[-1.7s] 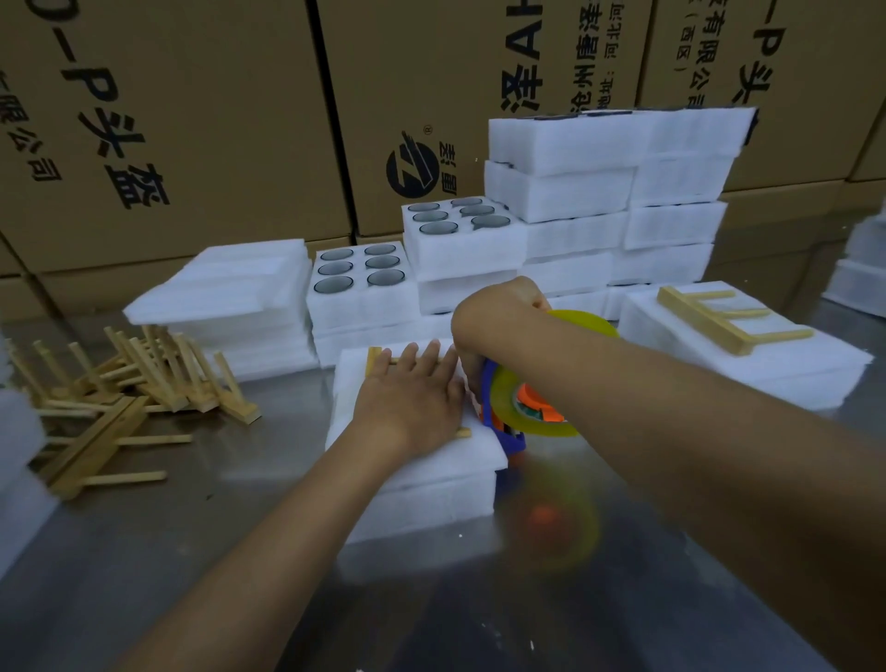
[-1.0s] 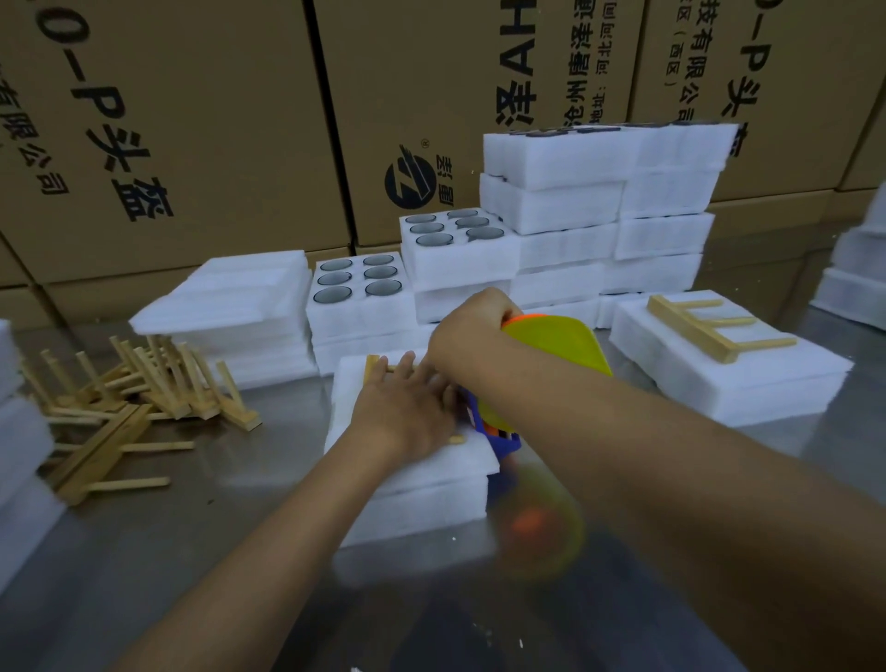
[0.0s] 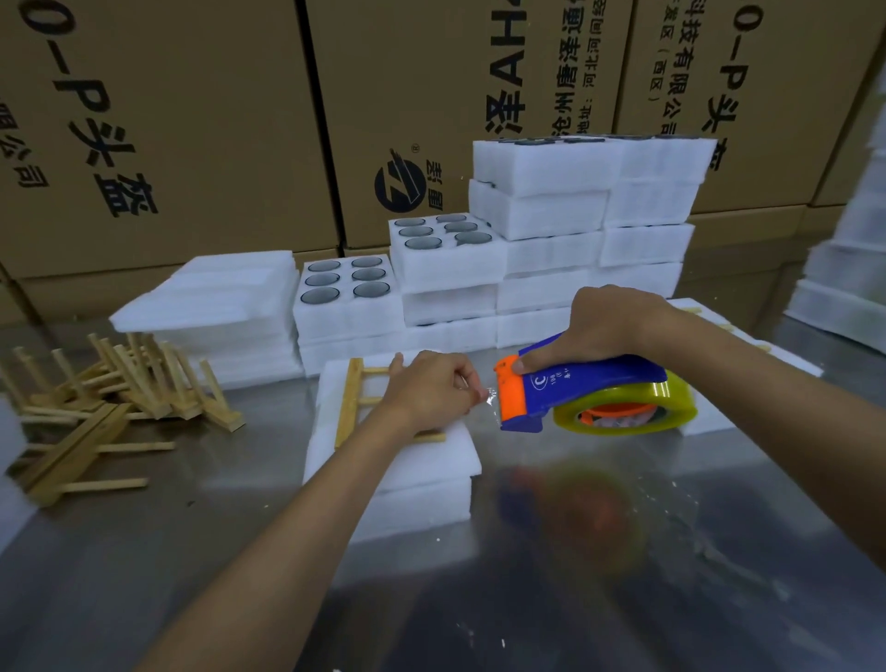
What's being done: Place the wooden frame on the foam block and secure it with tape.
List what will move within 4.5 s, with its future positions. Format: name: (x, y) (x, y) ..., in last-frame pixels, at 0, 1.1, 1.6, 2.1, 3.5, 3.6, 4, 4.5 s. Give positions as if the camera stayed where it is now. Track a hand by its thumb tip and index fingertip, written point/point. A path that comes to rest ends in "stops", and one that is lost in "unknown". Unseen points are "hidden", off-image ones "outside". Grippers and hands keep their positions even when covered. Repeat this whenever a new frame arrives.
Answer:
blue and orange tape dispenser: (592, 388) (630, 365) (578, 404) (595, 415) stops
white foam block with taped wooden frame: (397, 448) (397, 448) (397, 448) (397, 448) (385, 434) (386, 415) (407, 393) (697, 316)
left hand: (488, 383)/(474, 391) (483, 377)/(483, 391) (478, 391)/(484, 403) (473, 383)/(488, 393) (326, 401)/(323, 392) (325, 388)/(312, 367) (340, 374)/(325, 343) (649, 273)/(582, 262)
right hand: (506, 363)/(577, 348) (565, 319)/(644, 337) (554, 399)/(606, 394) (474, 405)/(471, 423) (432, 410)/(419, 384) (436, 403)/(427, 369) (450, 406)/(459, 345) (763, 289)/(739, 289)

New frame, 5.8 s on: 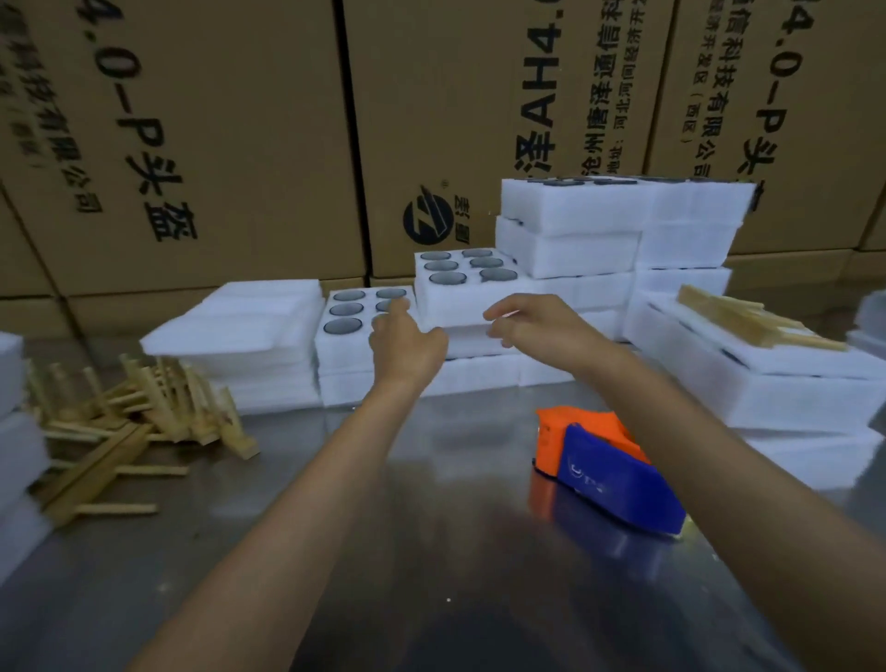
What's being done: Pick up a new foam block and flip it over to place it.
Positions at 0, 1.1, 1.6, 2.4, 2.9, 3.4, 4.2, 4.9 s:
white foam block holding six glass cups: (360, 326) (369, 337) (353, 318) (392, 512) (390, 570) stops
thin white foam sheet: hidden (198, 334) (198, 334) (198, 334) (198, 334) (250, 306) (399, 483) (379, 506)
wooden frame with three pegs: hidden hidden hidden hidden hidden hidden (186, 444) (201, 431)
left hand: (434, 330)/(409, 303) (348, 374)/(373, 322) (319, 352)/(361, 308) (380, 593)/(408, 504) (257, 408)/(260, 362) (187, 354)/(203, 343) (423, 543)/(455, 494) (240, 417)/(209, 421)
right hand: (493, 325)/(483, 323) (421, 356)/(419, 372) (395, 346)/(394, 355) (431, 458)/(433, 472) (443, 458)/(455, 478) (444, 456)/(447, 472) (479, 443)/(456, 451) (432, 467)/(433, 426)

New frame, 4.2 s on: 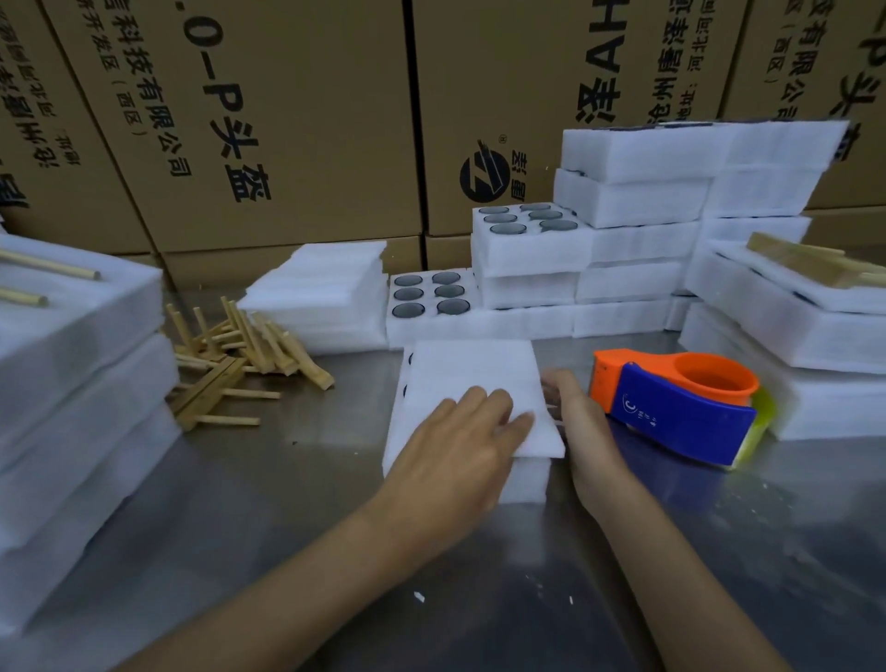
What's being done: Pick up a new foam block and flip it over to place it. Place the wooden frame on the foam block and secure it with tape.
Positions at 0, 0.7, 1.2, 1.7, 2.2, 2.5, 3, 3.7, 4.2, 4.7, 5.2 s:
blue and orange tape dispenser: (678, 406) (678, 406) (678, 406) (678, 406) (678, 406) (678, 406) (678, 406) (678, 406) (653, 391) (689, 363) (663, 348)
wooden frame with three pegs: (298, 356) (295, 358) (271, 366) (240, 366) (345, 317) (384, 300) (461, 374) (468, 387) stops
left hand: (492, 451)/(520, 413) (324, 350)/(298, 353) (259, 355)/(265, 359) (245, 333)/(251, 328) (332, 295)/(339, 286) (343, 219)/(362, 214) (495, 335)/(495, 349) (445, 364)/(446, 363) (437, 360)/(442, 364) (464, 322)/(462, 285) (554, 284)/(571, 296)
right hand: (540, 376)/(517, 384) (497, 393)/(497, 358) (500, 390)/(501, 357) (501, 391)/(504, 358) (501, 393)/(502, 360) (496, 396)/(518, 347) (512, 386)/(508, 362) (522, 391)/(508, 361) (636, 365)/(663, 364) (681, 358)/(711, 374) (676, 358)/(679, 351)

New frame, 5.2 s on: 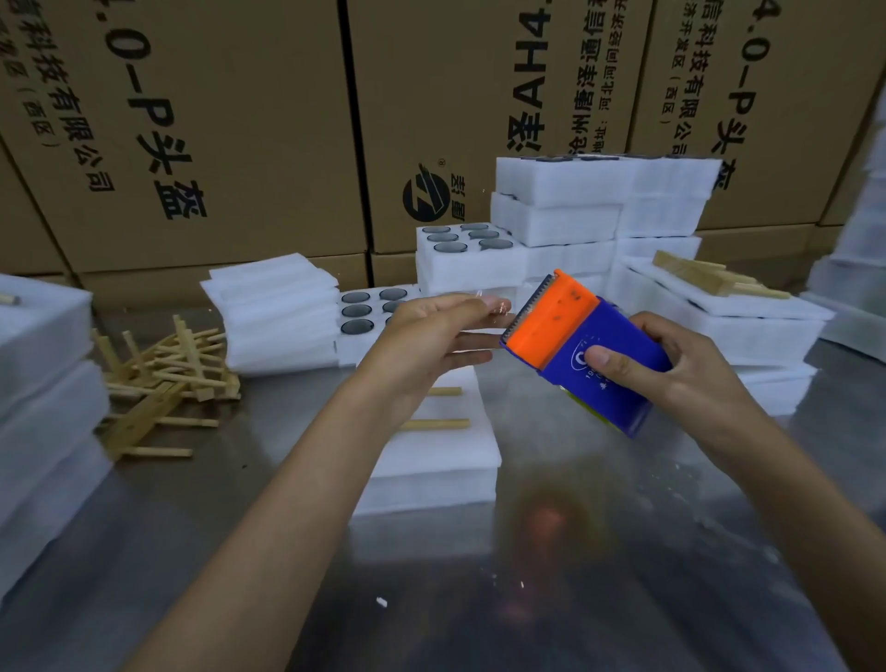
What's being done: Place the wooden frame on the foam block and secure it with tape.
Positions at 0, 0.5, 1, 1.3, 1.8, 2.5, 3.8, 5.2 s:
blue and orange tape dispenser: (587, 352) (555, 358) (556, 365) (591, 368) (580, 404) (590, 389) (553, 378) (547, 385)
left hand: (493, 299)/(509, 309) (481, 300)/(482, 306) (506, 265)/(506, 261) (518, 263)/(517, 260) (494, 334)/(492, 334) (408, 276)/(408, 273) (284, 375)/(271, 373) (286, 377)/(298, 361)
right hand: (595, 359)/(599, 353) (557, 340)/(563, 357) (581, 292)/(545, 323) (605, 301)/(567, 326) (568, 353)/(570, 363) (602, 433)/(600, 358) (578, 405)/(537, 351) (567, 402)/(532, 357)

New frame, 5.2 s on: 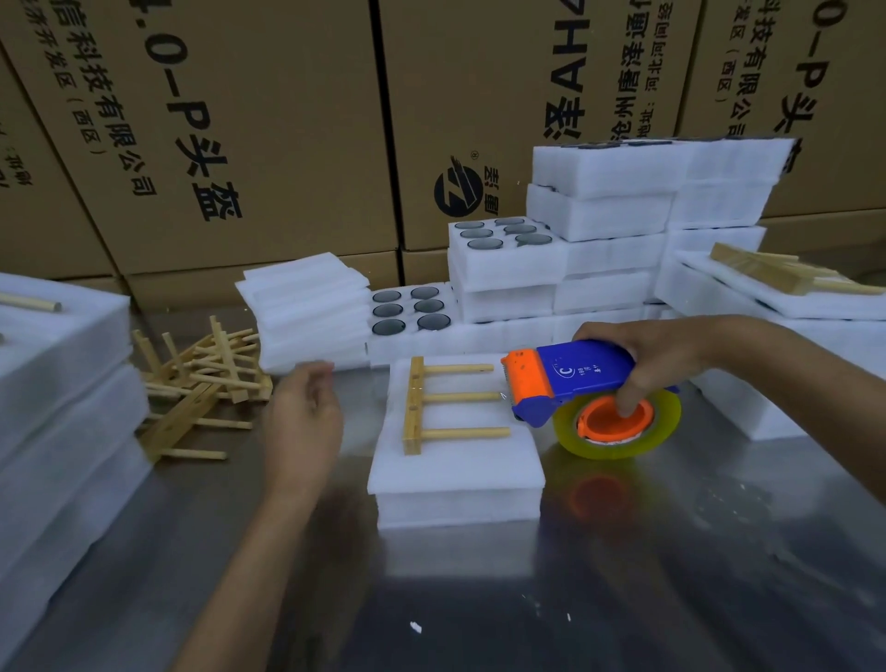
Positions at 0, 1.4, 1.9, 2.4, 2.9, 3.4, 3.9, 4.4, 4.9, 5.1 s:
blue and orange tape dispenser: (592, 394) (676, 416) (685, 417) (677, 425) (667, 425) (681, 406) (637, 402) (654, 411) stops
left hand: (317, 383)/(329, 366) (491, 390)/(484, 356) (492, 390)/(484, 356) (494, 382)/(508, 354) (554, 391)/(549, 406) (546, 385)/(555, 400) (545, 396)/(554, 407) (554, 399)/(560, 384) (398, 380)/(377, 374) (405, 399)/(414, 407)
right hand: (616, 412)/(575, 362) (632, 356)/(654, 393) (645, 350)/(676, 377) (583, 370)/(651, 382) (573, 381)/(640, 373) (607, 340)/(677, 365) (614, 390)/(662, 392) (553, 418)/(545, 433) (522, 424)/(550, 452) (527, 431)/(532, 422)

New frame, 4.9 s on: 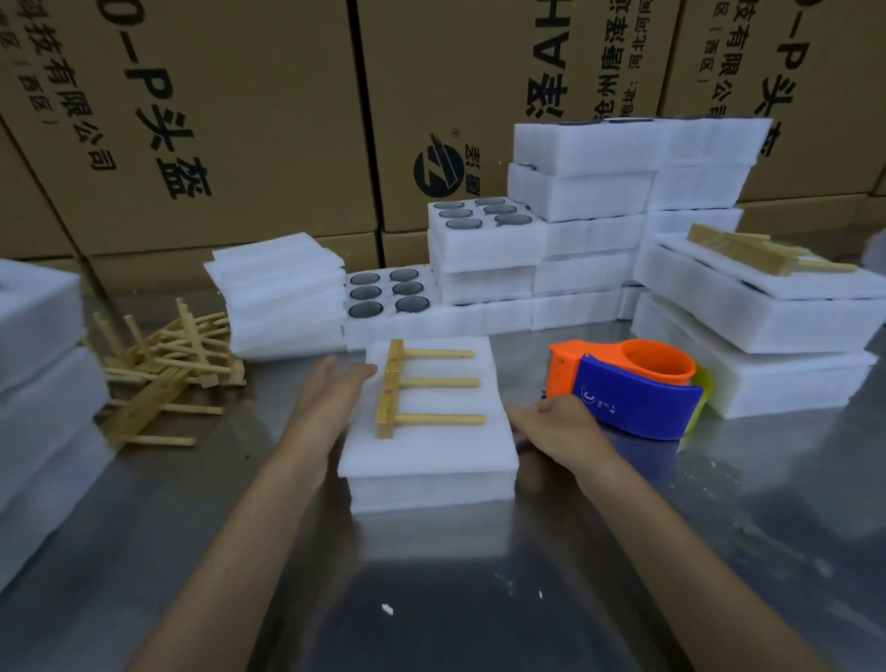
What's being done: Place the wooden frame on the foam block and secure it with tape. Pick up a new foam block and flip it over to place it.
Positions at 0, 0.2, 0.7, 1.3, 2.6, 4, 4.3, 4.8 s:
white foam block holding six glass cups: (432, 479) (432, 479) (432, 479) (438, 426) (665, 345) (794, 212) (788, 218) (788, 218)
thin white foam sheet: (431, 409) (431, 409) (431, 409) (435, 375) (664, 278) (811, 177) (810, 177) hidden
wooden frame with three pegs: (421, 384) (421, 384) (421, 384) (423, 352) (650, 242) (788, 146) (796, 161) hidden
left hand: (372, 363)/(351, 356) (379, 381)/(389, 390) (366, 388)/(380, 411) (380, 370)/(394, 354) (575, 284)/(558, 273) (701, 212)/(656, 230) (465, 331)/(449, 320) (338, 350)/(332, 343)
right hand: (498, 406)/(526, 433) (503, 412)/(508, 404) (500, 410)/(481, 405) (493, 397)/(485, 367) (755, 293)/(710, 279) (764, 157)/(752, 124) (497, 316)/(482, 292) (407, 335)/(432, 294)

